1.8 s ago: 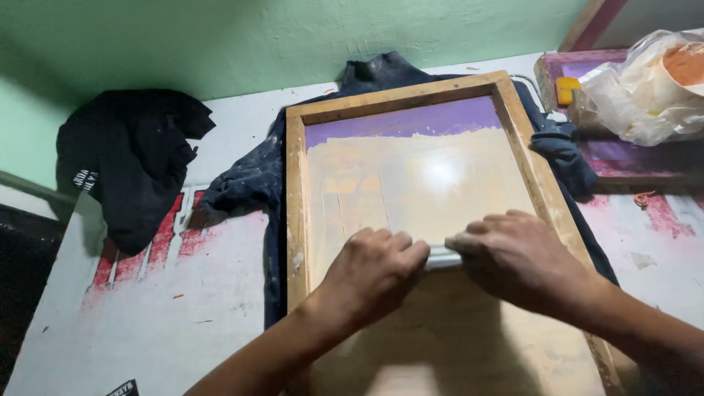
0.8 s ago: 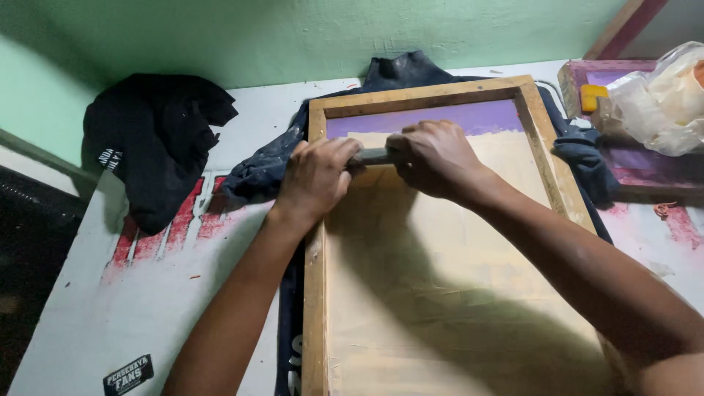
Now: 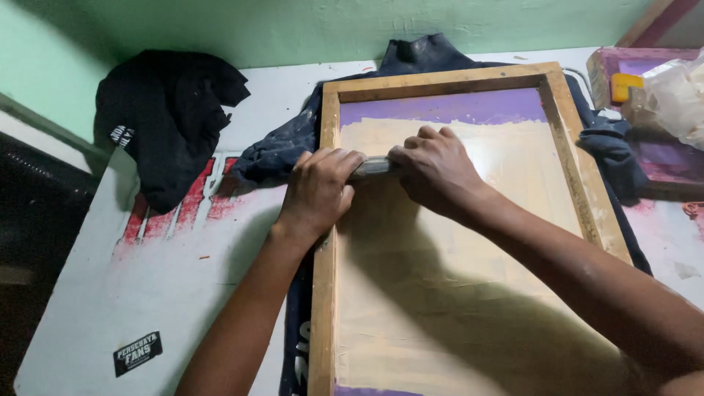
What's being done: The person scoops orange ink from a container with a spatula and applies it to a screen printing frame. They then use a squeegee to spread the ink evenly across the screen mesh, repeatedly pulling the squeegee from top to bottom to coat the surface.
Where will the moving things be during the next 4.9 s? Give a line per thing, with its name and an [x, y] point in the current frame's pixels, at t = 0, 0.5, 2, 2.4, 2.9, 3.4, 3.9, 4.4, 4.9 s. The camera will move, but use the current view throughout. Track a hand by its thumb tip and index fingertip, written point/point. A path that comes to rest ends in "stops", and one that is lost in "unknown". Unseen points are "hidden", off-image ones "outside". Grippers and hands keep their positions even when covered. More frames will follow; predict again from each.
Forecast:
metal squeegee with yellow blade: [374, 167] [395, 202] [402, 248] [392, 175] [384, 175] [393, 179] [410, 280] [453, 205] [480, 158]
left hand: [345, 185]/[364, 158] [359, 223]/[382, 200] [376, 260]/[386, 243] [358, 192]/[382, 165] [355, 192]/[375, 169] [359, 197]/[381, 170] [386, 295]/[395, 280] [425, 219]/[433, 211] [443, 165]/[451, 160]
right hand: [403, 168]/[405, 168] [424, 214]/[428, 206] [426, 251]/[425, 241] [421, 183]/[423, 177] [409, 182]/[416, 179] [416, 187]/[428, 183] [437, 290]/[435, 280] [471, 217]/[466, 199] [504, 163]/[496, 153]

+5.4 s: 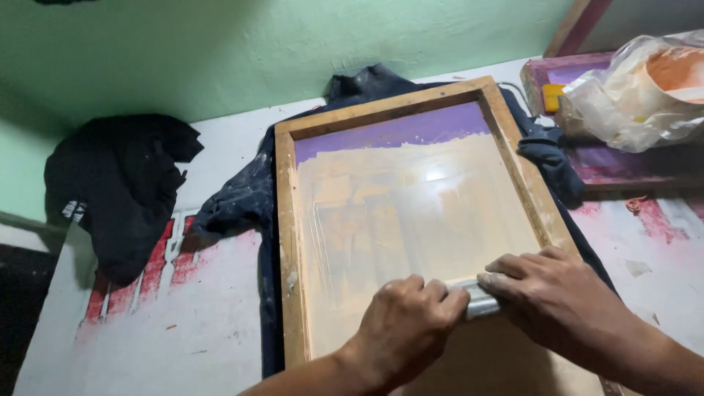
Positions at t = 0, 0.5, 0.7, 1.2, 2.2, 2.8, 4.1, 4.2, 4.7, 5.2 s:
metal squeegee with yellow blade: [475, 298] [496, 316] [498, 317] [493, 320] [469, 214] [465, 276] [457, 181] [455, 178] [453, 190] [481, 233]
left hand: [444, 303]/[447, 308] [455, 329]/[457, 348] [454, 330]/[457, 352] [459, 330]/[458, 349] [438, 194]/[434, 194] [444, 245]/[479, 208] [439, 177]/[442, 163] [438, 179]/[437, 170] [440, 203]/[438, 196] [462, 235]/[464, 232]
right hand: [497, 300]/[485, 289] [569, 273]/[562, 215] [570, 246]/[561, 232] [544, 376]/[517, 329] [498, 198]/[478, 171] [483, 266]/[439, 259] [491, 198]/[469, 170] [494, 193]/[481, 175] [476, 195]/[475, 193] [511, 249]/[490, 218]

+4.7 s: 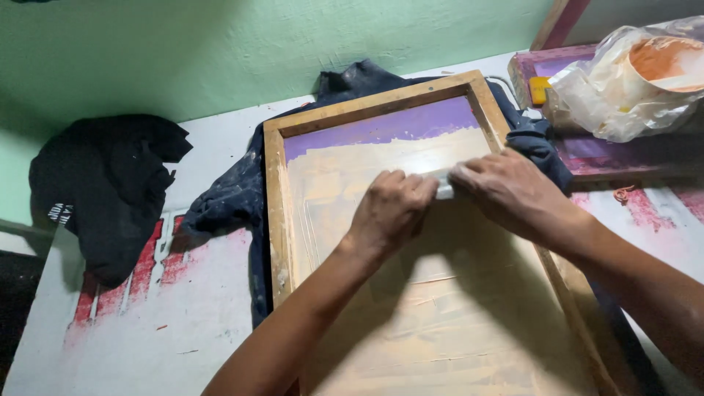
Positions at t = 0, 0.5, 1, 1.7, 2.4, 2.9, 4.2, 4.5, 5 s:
metal squeegee with yellow blade: [443, 185] [471, 227] [476, 281] [476, 272] [477, 289] [484, 322] [434, 276] [442, 240] [496, 214]
left hand: [430, 198]/[428, 192] [451, 229]/[454, 227] [456, 298]/[460, 303] [452, 290]/[457, 294] [450, 314]/[457, 315] [476, 340]/[466, 345] [422, 287]/[427, 280] [439, 258]/[447, 249] [510, 330]/[493, 291]
right hand: [467, 190]/[466, 188] [502, 243]/[480, 213] [504, 297]/[489, 270] [500, 273]/[487, 260] [510, 299]/[491, 279] [518, 347]/[492, 313] [517, 358]/[509, 304] [519, 299]/[552, 274] [529, 179]/[519, 184]

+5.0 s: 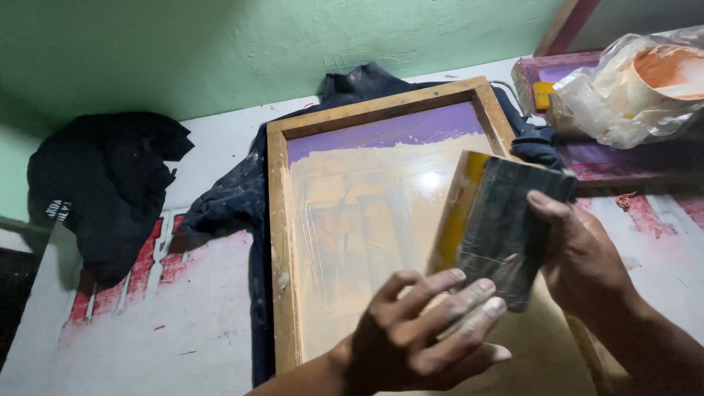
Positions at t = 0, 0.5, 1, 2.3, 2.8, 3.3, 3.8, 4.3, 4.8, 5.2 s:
metal squeegee with yellow blade: [500, 229] [501, 258] [510, 245] [506, 253] [503, 259] [502, 268] [504, 271] [518, 271] [581, 244] [601, 251]
left hand: [515, 351]/[498, 309] [383, 255]/[424, 181] [442, 310]/[473, 313] [448, 286]/[446, 284] [408, 252]/[450, 256] [401, 236]/[439, 234] [393, 227]/[433, 225] [361, 230]/[396, 202] [368, 245]/[389, 198] [378, 260]/[395, 226]
right hand: [533, 193]/[523, 198] [507, 206]/[495, 217] [521, 194]/[501, 206] [512, 203]/[492, 212] [504, 211]/[490, 233] [501, 219]/[502, 240] [501, 224]/[498, 243] [521, 219]/[516, 238] [605, 192]/[589, 197] [608, 194]/[593, 201]

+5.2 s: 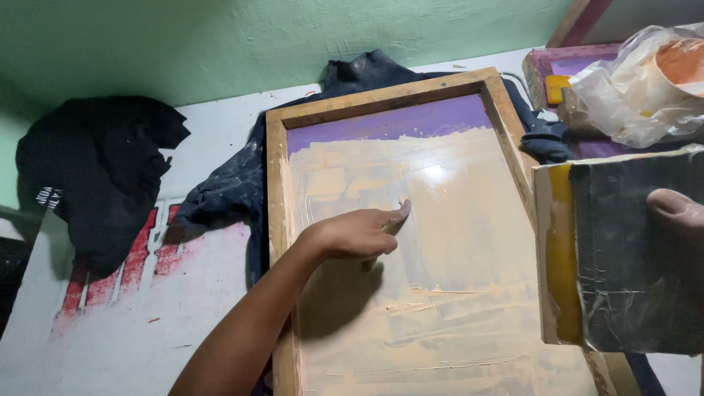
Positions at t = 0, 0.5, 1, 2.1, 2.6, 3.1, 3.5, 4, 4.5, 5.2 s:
metal squeegee with yellow blade: [621, 253] [604, 249] [568, 253] [559, 268] [554, 271] [603, 254] [613, 253] [554, 223] [493, 180] [518, 183]
left hand: [388, 257]/[404, 221] [390, 244]/[431, 187] [433, 270]/[502, 259] [432, 254]/[489, 232] [415, 245]/[478, 216] [373, 272]/[409, 224] [375, 282]/[414, 255] [444, 300]/[469, 257] [452, 259]/[469, 214] [371, 279]/[388, 269]
right hand: [633, 194]/[615, 201] [636, 195]/[619, 203] [585, 202]/[562, 213] [571, 219]/[564, 235] [564, 220]/[551, 231] [623, 203]/[602, 203] [636, 199]/[610, 198] [587, 184]/[581, 189] [513, 159]/[501, 159] [547, 163]/[534, 157]

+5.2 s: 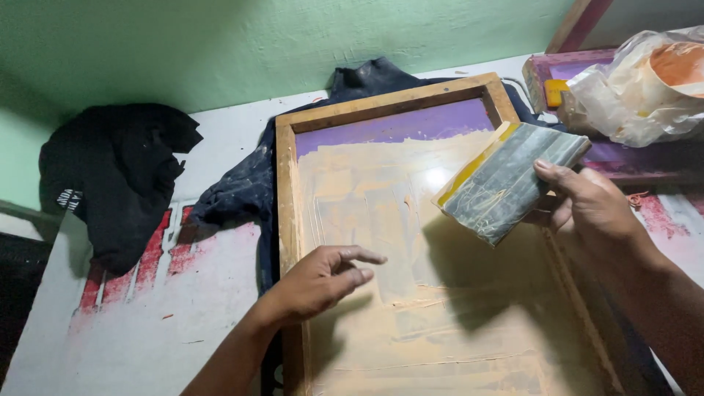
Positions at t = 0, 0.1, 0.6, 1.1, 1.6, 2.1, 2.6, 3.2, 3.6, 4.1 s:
metal squeegee with yellow blade: [510, 181] [511, 180] [509, 188] [510, 191] [499, 190] [496, 191] [486, 189] [492, 192] [494, 194] [431, 170]
left hand: [370, 275]/[387, 266] [354, 262]/[368, 239] [307, 261]/[311, 243] [300, 277]/[297, 238] [289, 241]/[298, 228] [280, 229]/[287, 215] [267, 225]/[275, 233] [415, 266]/[411, 222] [453, 201]/[451, 203] [400, 177]/[409, 167]
right hand: [538, 162]/[526, 156] [540, 160]/[526, 152] [538, 170]/[523, 162] [541, 170]/[557, 195] [527, 172]/[515, 156] [524, 174]/[511, 159] [514, 173]/[503, 158] [517, 177]/[499, 173] [508, 199]/[492, 196] [451, 177]/[456, 170]

